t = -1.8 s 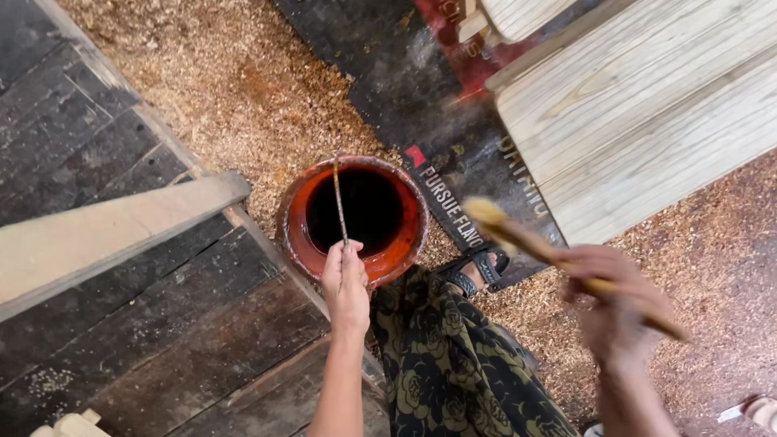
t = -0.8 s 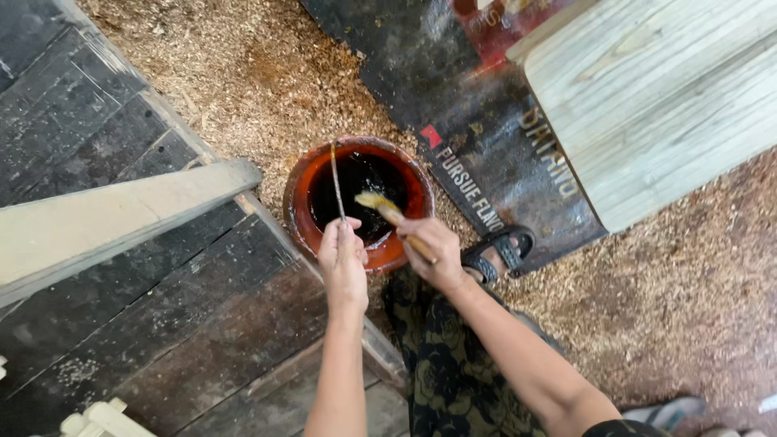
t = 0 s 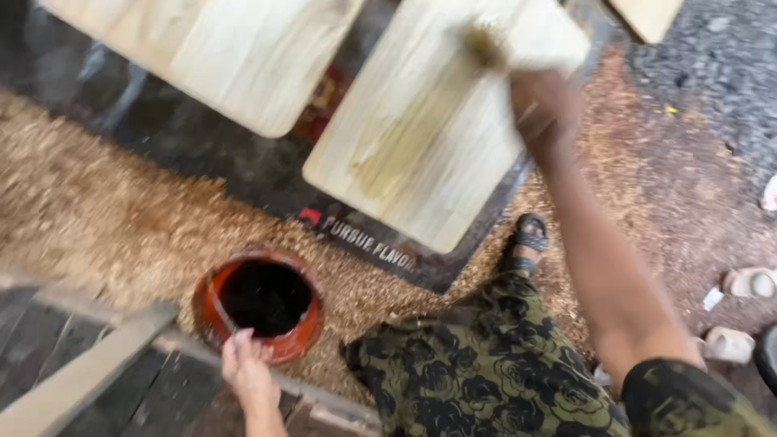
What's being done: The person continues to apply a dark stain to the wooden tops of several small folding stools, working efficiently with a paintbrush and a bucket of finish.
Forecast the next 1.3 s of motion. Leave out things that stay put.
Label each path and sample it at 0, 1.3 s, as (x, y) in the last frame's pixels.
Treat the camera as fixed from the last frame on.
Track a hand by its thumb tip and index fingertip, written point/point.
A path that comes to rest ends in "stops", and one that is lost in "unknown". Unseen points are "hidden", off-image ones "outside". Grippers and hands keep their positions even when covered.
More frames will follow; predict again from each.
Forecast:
wooden-handled paintbrush: (507, 70) (493, 112)
left hand: (246, 335)/(250, 333) (240, 364)/(247, 352)
right hand: (536, 98)/(523, 102) (488, 131)/(491, 126)

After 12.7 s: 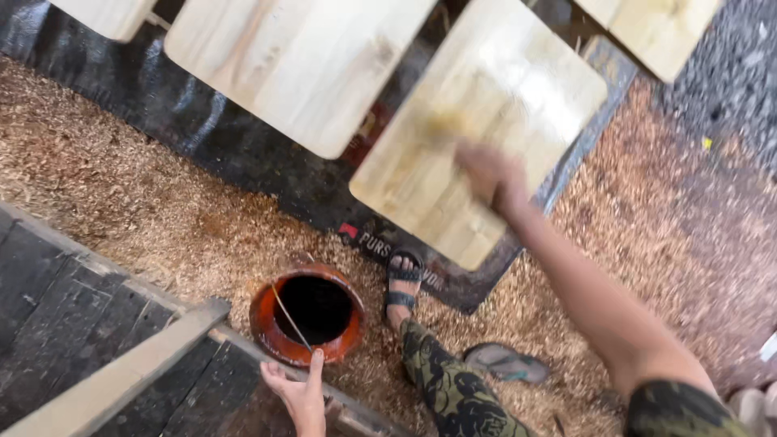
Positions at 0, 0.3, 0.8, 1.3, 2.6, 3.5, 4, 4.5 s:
orange bucket of stain: (307, 314) (308, 312) (272, 303) (174, 250) (154, 218) (165, 227) (169, 236) (152, 226)
wooden-handled paintbrush: (467, 149) (468, 42) outside (409, 18) (342, 112) (428, 67) (420, 22) (272, 165)
left hand: (315, 352)/(262, 366) (319, 355)/(322, 350) (251, 346)/(259, 351) (151, 291)/(160, 312) (121, 239)/(124, 249) (130, 258)/(131, 268) (137, 268)/(137, 276) (117, 262)/(127, 262)
right hand: (497, 170)/(465, 155) (487, 50)/(472, 50) (426, 3)/(410, 6) (418, 24)/(397, 29) (343, 104)/(344, 123) (432, 82)/(417, 59) (442, 12)/(414, 18) (263, 186)/(261, 183)

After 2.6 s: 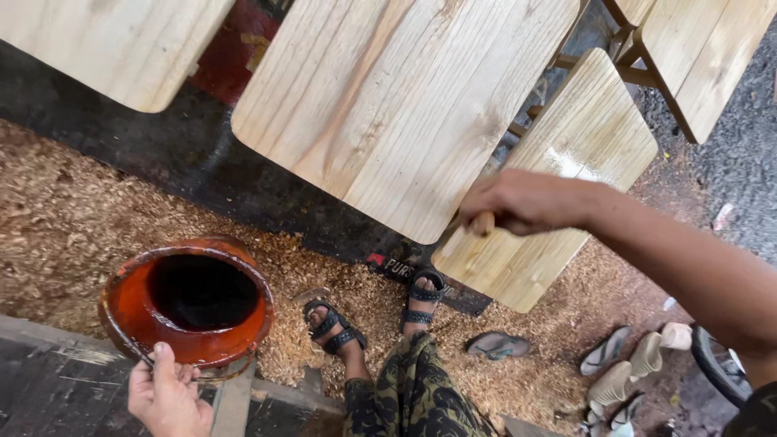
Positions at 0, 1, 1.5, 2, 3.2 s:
wooden-handled paintbrush: (474, 221) (556, 168) (550, 116) (433, 311) (353, 242)
left hand: (160, 344)/(167, 355) (160, 352)/(162, 362) (164, 357)/(163, 363) (153, 366)/(162, 361) (172, 346)/(135, 342)
right hand: (476, 213)/(475, 234) (562, 187)/(539, 154) (577, 111)/(547, 114) (438, 345)/(421, 331) (382, 237)/(384, 234)

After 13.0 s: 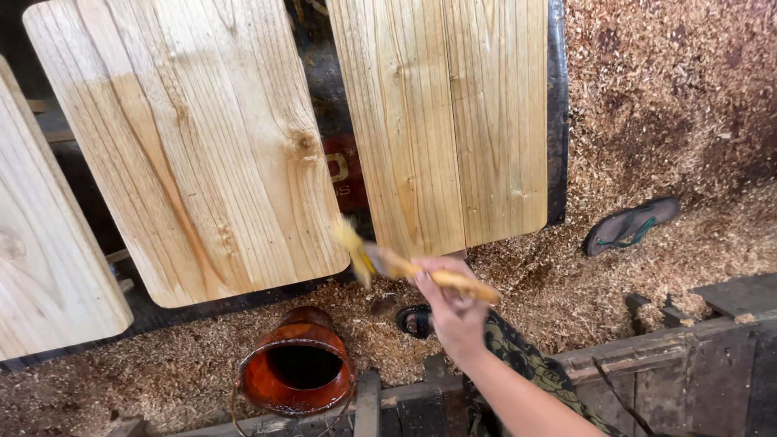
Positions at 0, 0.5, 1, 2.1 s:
orange bucket of stain: (297, 368) (297, 368) (297, 368) (286, 379)
wooden-handled paintbrush: (407, 267) (254, 163) (169, 173) (66, 338)
right hand: (418, 277)/(418, 274) (273, 179)/(258, 180) (180, 172)/(191, 194) (74, 341)/(69, 340)

